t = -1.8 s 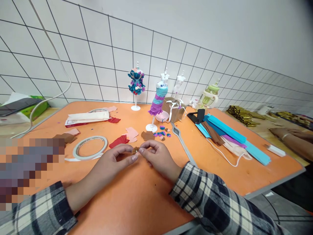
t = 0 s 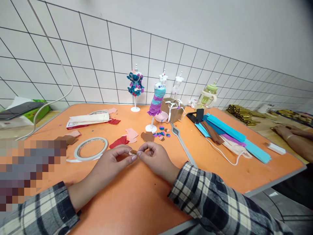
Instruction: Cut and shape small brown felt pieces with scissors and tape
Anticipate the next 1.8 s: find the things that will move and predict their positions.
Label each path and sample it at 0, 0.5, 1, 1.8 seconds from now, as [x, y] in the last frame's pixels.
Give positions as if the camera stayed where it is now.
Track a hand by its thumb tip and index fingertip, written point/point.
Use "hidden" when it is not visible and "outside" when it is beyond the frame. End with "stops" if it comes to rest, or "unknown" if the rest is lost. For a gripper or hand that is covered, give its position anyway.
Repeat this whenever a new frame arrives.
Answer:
small brown and pink felt piece: [134, 153] [133, 155] [133, 154] [135, 160]
right hand: [138, 153]/[139, 154] [138, 156]/[138, 155] [136, 157]/[139, 158] [137, 158]/[138, 160]

